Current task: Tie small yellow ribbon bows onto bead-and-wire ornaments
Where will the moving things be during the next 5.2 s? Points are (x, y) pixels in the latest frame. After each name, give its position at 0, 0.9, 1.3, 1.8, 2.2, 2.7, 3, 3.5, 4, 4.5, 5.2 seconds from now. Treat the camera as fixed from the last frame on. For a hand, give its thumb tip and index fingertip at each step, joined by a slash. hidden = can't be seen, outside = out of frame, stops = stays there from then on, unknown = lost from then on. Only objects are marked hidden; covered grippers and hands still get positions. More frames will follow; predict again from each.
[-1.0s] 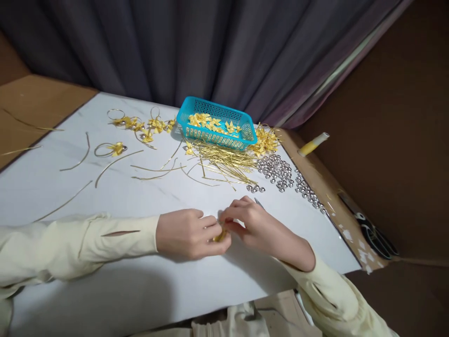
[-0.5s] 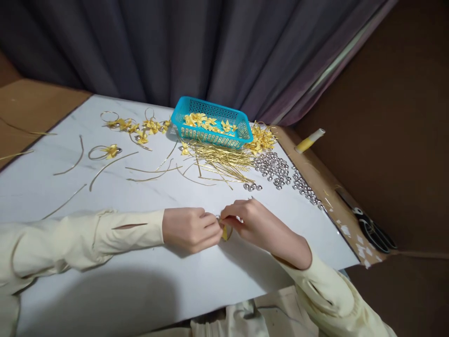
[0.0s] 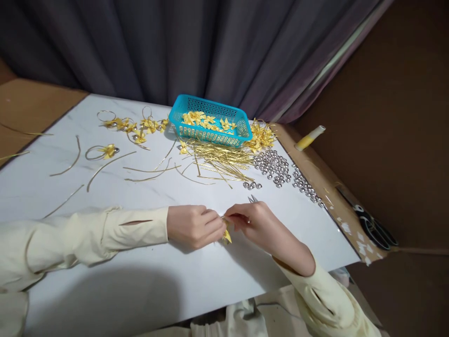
yellow ribbon bow ornament with bead and gold wire: (227, 234) (229, 240) (224, 250) (221, 248) (220, 246) (217, 244) (219, 243) (217, 239) (216, 238) stops
left hand: (220, 233)/(218, 226) (217, 229)/(212, 233) (208, 237)/(207, 245) (215, 255)/(206, 265) unknown
right hand: (237, 218)/(224, 225) (239, 233)/(236, 240) (230, 245)/(227, 244) (236, 247)/(235, 250) unknown

